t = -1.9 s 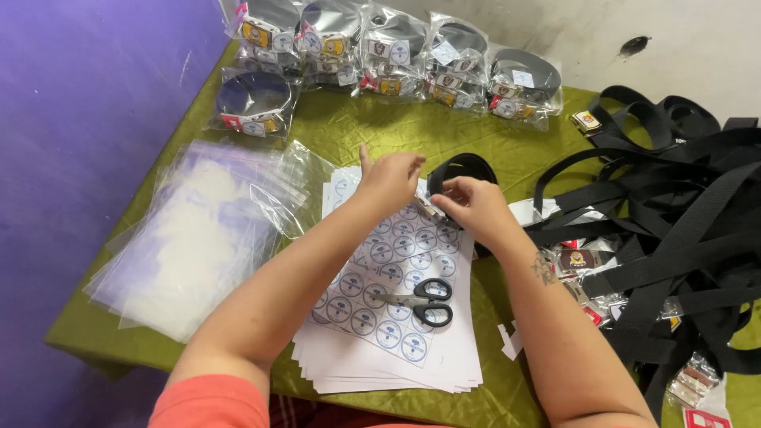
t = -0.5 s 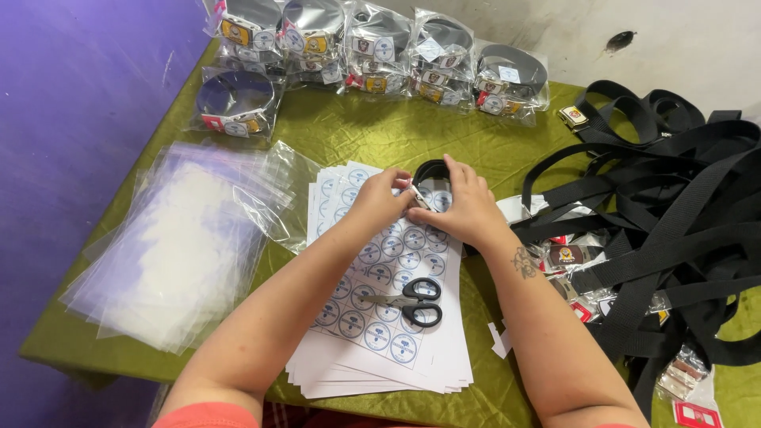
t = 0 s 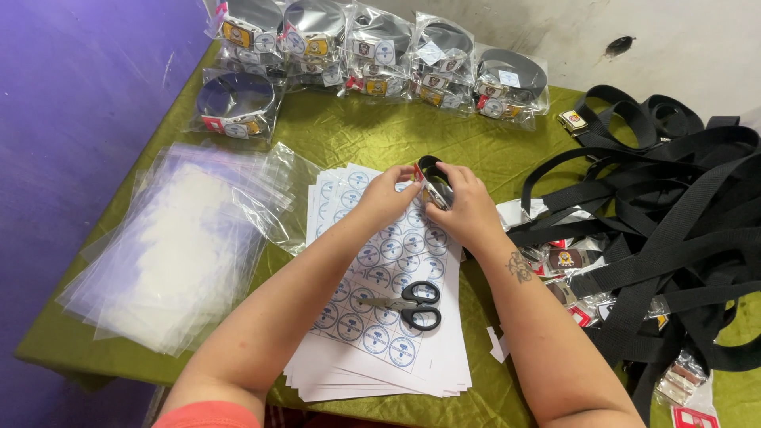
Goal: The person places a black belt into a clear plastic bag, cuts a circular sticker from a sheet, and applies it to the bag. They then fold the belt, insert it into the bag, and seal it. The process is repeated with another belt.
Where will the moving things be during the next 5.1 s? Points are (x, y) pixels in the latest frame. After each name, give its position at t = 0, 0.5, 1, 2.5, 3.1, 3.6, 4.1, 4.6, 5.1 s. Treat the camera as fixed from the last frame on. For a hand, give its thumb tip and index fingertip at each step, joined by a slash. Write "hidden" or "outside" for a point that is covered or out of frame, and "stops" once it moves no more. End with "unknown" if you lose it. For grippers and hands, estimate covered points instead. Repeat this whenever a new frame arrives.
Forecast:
coiled black belt with yellow buckle and red tag: (434, 182) (452, 174) (455, 172) (436, 175) (377, 212) (396, 198) (413, 227) (405, 206) (383, 219)
clear plastic bag: (283, 196) (282, 200) (344, 173) (328, 159) (359, 156) (350, 140) (355, 154) (351, 140) (322, 141)
left hand: (420, 184)/(413, 171) (364, 241)/(359, 241) (386, 232)/(389, 228) (352, 196)/(353, 189) (355, 209)/(349, 184) (352, 202)/(366, 170) (383, 217)/(399, 188) (338, 185)/(288, 164) (347, 186)/(336, 171)
right hand: (428, 207)/(437, 164) (447, 191)/(454, 171) (450, 194)/(462, 189) (429, 191)/(440, 196) (387, 241)/(394, 232) (394, 218)/(409, 219) (401, 220)/(415, 231) (411, 188)/(408, 208) (372, 208)/(375, 230)

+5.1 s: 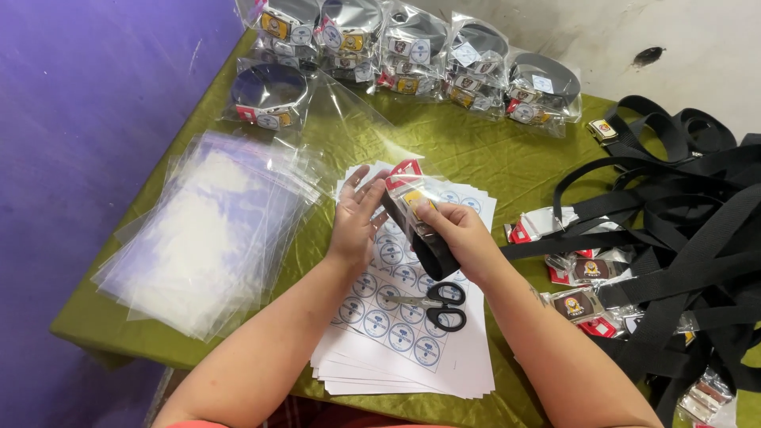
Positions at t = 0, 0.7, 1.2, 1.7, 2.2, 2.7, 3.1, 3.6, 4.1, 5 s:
coiled black belt with yellow buckle and red tag: (419, 219) (413, 215) (411, 209) (407, 208) (395, 202) (398, 188) (397, 189) (397, 196) (388, 191) (390, 188)
clear plastic bag: (359, 137) (369, 136) (375, 155) (378, 153) (357, 152) (360, 150) (360, 147) (370, 164) (365, 161) (376, 167)
left hand: (382, 183)/(369, 168) (405, 194)/(379, 171) (389, 183)/(388, 186) (412, 205)/(409, 197) (386, 184)/(380, 191) (395, 194)/(388, 177) (402, 196)/(388, 170) (413, 218)/(384, 147) (419, 218)/(421, 194) (436, 230)/(444, 208)
right hand: (410, 206)/(409, 228) (406, 224)/(428, 237) (407, 231)/(418, 213) (406, 237)/(420, 222) (418, 243)/(412, 225) (415, 231)/(410, 231) (409, 239)/(414, 230) (417, 238)/(415, 228) (406, 236)/(412, 229) (421, 227)/(419, 218)

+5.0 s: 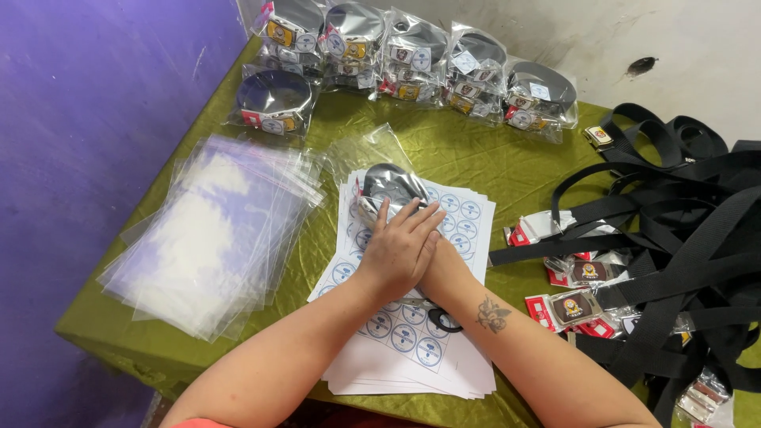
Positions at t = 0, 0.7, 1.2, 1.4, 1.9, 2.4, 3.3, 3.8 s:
coiled black belt with yellow buckle and red tag: (391, 194) (408, 185) (403, 184) (407, 180) (404, 183) (398, 196) (394, 186) (406, 180)
clear plastic bag: (378, 172) (400, 180) (392, 179) (403, 184) (406, 194) (399, 203) (395, 193) (420, 194)
left hand: (437, 234)/(444, 213) (363, 187)/(325, 182) (400, 198)/(394, 194) (422, 209)/(416, 201) (342, 165)/(343, 172) (338, 167)/(334, 171) (386, 192)/(377, 176) (399, 195)/(384, 191)
right hand: (422, 232)/(420, 223) (422, 218)/(415, 207) (405, 228)/(408, 213) (414, 221)/(414, 210) (413, 220)/(413, 212) (411, 228)/(414, 220) (392, 237)/(397, 212) (414, 218)/(414, 205)

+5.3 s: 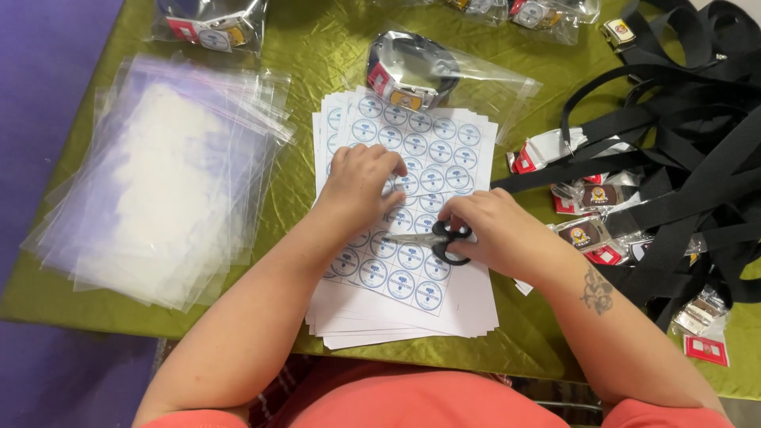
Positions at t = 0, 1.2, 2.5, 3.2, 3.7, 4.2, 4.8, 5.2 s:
black-handled scissors: (436, 240) (540, 142) (443, 212) (442, 213) (443, 213) (443, 212) (441, 209) (439, 205)
strip of round blue stickers: (422, 181) (456, 158) (382, 180) (388, 183) (390, 179) (390, 180) stops
single round blue sticker: hidden (496, 147) (442, 150) (451, 157) stops
left hand: (396, 193)/(400, 175) (445, 214)/(452, 158) (413, 165)/(433, 192) (424, 175)/(427, 220) (428, 170)/(423, 218) (427, 171)/(421, 208) (426, 177)/(419, 209) (424, 175)/(432, 204)
right hand: (453, 248)/(451, 224) (498, 155)/(508, 149) (443, 230)/(429, 240) (443, 229)/(427, 241) (443, 227)/(429, 242) (442, 226)/(430, 242) (438, 227)/(431, 241) (436, 225)/(431, 241)

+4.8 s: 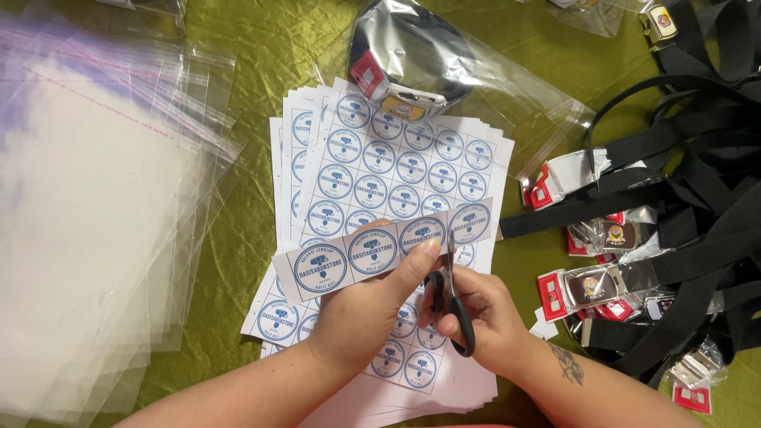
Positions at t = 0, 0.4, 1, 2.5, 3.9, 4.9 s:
black-handled scissors: (449, 294) (447, 288) (445, 284) (447, 280) (445, 277) (471, 192)
strip of round blue stickers: (380, 248) (379, 247) (376, 246) (370, 251) (368, 246) (350, 195)
single round blue sticker: (471, 222) (469, 220) (469, 218) (473, 224) (472, 231) (463, 307)
left hand: (430, 242)/(419, 290) (427, 239)/(434, 278) (424, 236)/(437, 237) (431, 241)/(435, 277) (429, 234)/(427, 269) (445, 272)/(431, 224)
right hand: (446, 324)/(426, 310) (443, 321)/(427, 310) (437, 315)/(427, 311) (439, 313)/(432, 313) (434, 303)/(431, 307) (472, 220)/(482, 198)

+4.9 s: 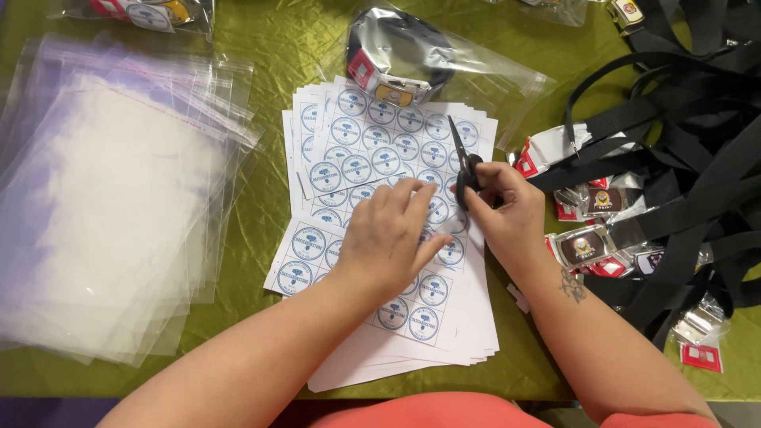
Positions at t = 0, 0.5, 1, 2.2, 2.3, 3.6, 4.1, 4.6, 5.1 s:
coiled black belt with yellow buckle and red tag: (400, 57) (400, 57) (400, 57) (400, 57) (400, 57) (399, 58) (401, 63) (414, 114) (411, 121)
clear plastic bag: (440, 68) (440, 68) (440, 68) (440, 68) (440, 68) (429, 66) (430, 72) (441, 125) (432, 142)
black-handled scissors: (465, 166) (458, 169) (452, 177) (478, 194) (478, 194) (478, 194) (478, 194) (478, 194) hidden
single round blue sticker: (451, 226) (451, 226) (451, 226) (468, 215) (471, 220) (407, 87) (404, 101) (415, 154) (393, 168)
left hand: (444, 231)/(429, 191) (421, 213)/(421, 213) (398, 166)/(398, 169) (448, 210)/(443, 208) (448, 211)/(444, 212) (385, 160)/(369, 113) (385, 163)/(370, 107) (393, 162)/(378, 100) (408, 178)/(383, 109)
right hand: (467, 191)/(475, 170) (468, 191)/(477, 168) (476, 188)/(462, 183) (466, 214)/(464, 213) (467, 215)/(465, 208) (428, 96)/(427, 87) (429, 105)/(422, 96) (445, 149)/(433, 144) (433, 161)/(415, 155)

